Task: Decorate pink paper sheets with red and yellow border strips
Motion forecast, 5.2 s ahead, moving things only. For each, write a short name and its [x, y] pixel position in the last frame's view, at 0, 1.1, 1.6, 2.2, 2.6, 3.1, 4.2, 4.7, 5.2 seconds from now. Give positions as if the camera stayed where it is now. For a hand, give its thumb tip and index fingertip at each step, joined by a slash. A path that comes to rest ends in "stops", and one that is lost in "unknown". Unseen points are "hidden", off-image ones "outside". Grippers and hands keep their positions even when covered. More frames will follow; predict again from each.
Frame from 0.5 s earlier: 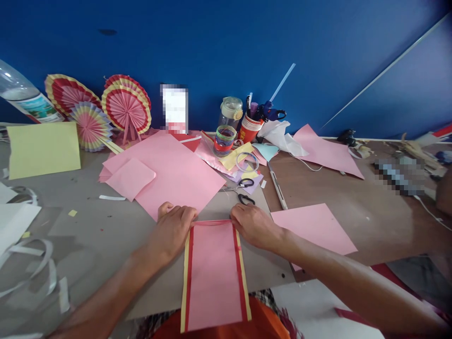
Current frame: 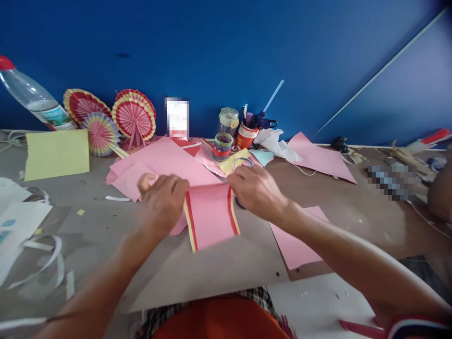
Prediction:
left hand: [177, 185]/[184, 190] [176, 251]/[189, 255] [179, 244]/[188, 253] [177, 248]/[189, 253] [180, 252]/[191, 256] [180, 260]/[194, 254] [225, 294]/[217, 249] [184, 259]/[194, 252] [177, 252]/[184, 255]
right hand: [238, 181]/[235, 187] [234, 242]/[234, 250] [236, 241]/[234, 246] [236, 243]/[232, 243] [237, 248]/[234, 253] [241, 257]/[227, 249] [240, 259]/[227, 252] [241, 254]/[230, 253] [242, 248]/[236, 253]

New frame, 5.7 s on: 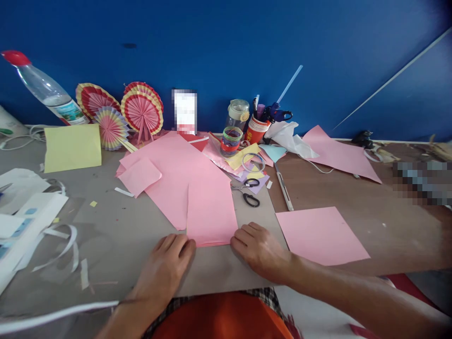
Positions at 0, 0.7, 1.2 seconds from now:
pink paper sheet with red and yellow border strips: [211, 214] [210, 199] [222, 244]
left hand: [179, 250]/[192, 248] [180, 223]/[190, 224] unknown
right hand: [243, 244]/[239, 249] [251, 216]/[248, 225] [259, 187]/[258, 195]

